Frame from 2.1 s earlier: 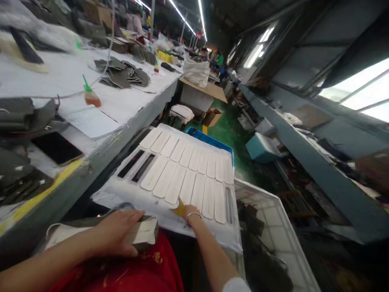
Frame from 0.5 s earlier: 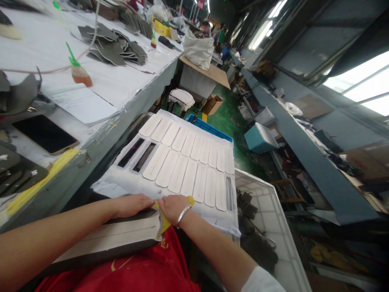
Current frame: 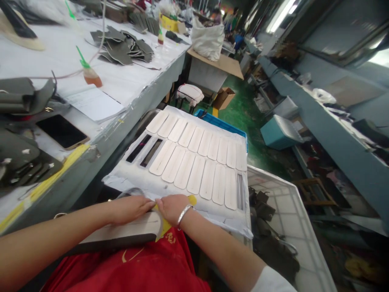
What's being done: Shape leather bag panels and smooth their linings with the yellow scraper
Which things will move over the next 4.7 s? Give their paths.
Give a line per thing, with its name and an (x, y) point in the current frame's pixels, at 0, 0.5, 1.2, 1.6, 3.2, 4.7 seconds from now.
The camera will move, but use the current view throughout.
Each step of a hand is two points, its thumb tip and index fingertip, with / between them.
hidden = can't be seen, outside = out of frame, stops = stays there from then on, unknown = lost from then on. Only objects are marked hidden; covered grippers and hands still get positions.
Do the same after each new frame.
yellow scraper: (165, 217) (182, 226) (182, 264) (174, 245) (151, 235) hidden
olive leather bag body with white lining: (112, 230) (118, 231) (103, 225) (100, 225) (96, 216) (96, 219)
left hand: (159, 204)/(155, 213) (157, 210)/(158, 199) (154, 236)/(160, 200) (150, 230)/(161, 200) (142, 235)/(156, 199) (149, 233)/(160, 206)
right hand: (156, 198)/(162, 205) (169, 211)/(178, 217) (181, 258)/(170, 243) (167, 238)/(165, 229) (158, 223)/(155, 228) unknown

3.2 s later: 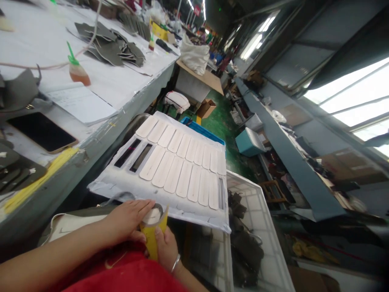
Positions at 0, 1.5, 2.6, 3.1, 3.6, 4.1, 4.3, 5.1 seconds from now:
yellow scraper: (152, 238) hidden (180, 215) (183, 188) (148, 195) (108, 203) (87, 206) (72, 209)
olive leather bag body with white lining: (94, 225) (96, 228) (93, 234) (97, 229) (94, 234) (109, 227) (105, 227) (101, 226)
left hand: (143, 239)/(154, 204) (149, 236)/(158, 210) (147, 240)/(156, 212) (146, 240)/(155, 207) (138, 245)/(142, 212) (31, 215)/(75, 209) (28, 218)/(74, 210) (25, 224)/(69, 212)

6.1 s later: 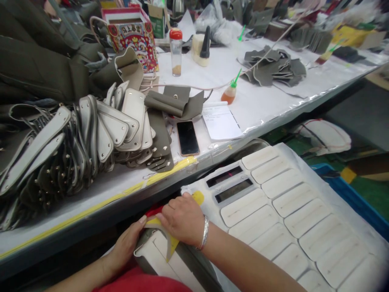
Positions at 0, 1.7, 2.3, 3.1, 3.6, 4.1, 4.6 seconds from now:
yellow scraper: (171, 234) outside outside outside outside outside outside
olive leather bag body with white lining: (173, 266) (164, 272) outside outside (183, 291) outside (184, 290)
left hand: (142, 226)/(152, 219) (160, 243)/(164, 239) (145, 237)/(155, 245) (140, 223)/(163, 229) (152, 219)/(165, 227) (159, 221)/(157, 239) (160, 226)/(162, 232)
right hand: (157, 216)/(167, 215) outside outside outside unknown

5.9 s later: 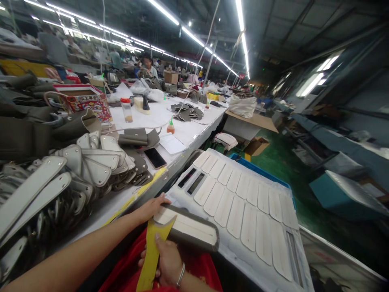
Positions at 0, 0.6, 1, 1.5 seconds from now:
yellow scraper: (153, 252) (151, 249) (170, 244) (163, 221)
left hand: (165, 196)/(171, 205) (178, 202)/(173, 210) (148, 198)/(161, 203) (152, 210)/(157, 204)
right hand: (158, 230)/(148, 247) (158, 229)/(146, 248) (170, 226)/(163, 243) (163, 225)/(164, 231)

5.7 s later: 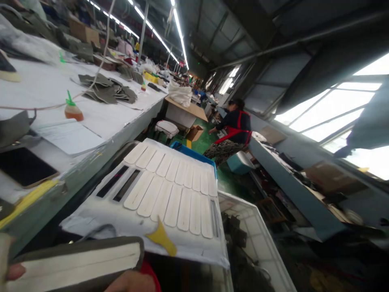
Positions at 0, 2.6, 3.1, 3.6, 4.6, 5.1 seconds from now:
olive leather base panel with studs: hidden (66, 268) (63, 267) (66, 264) (64, 269) (75, 261)

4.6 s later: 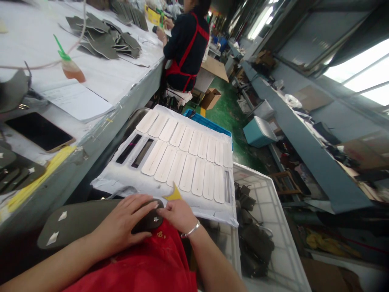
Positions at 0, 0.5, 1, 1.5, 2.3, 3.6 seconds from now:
olive leather base panel with studs: (96, 221) (103, 217) (94, 215) (88, 220) (98, 218) (98, 216)
left hand: (145, 229)/(155, 206) (60, 230)/(61, 224) (39, 219)/(30, 234) (42, 221)/(31, 223) (70, 244)/(91, 198) (69, 210)/(78, 191)
right hand: (157, 209)/(166, 218) (133, 205)/(141, 191) (53, 248)/(75, 199) (57, 245)/(68, 201) (102, 240)/(108, 197) (102, 217)/(98, 202)

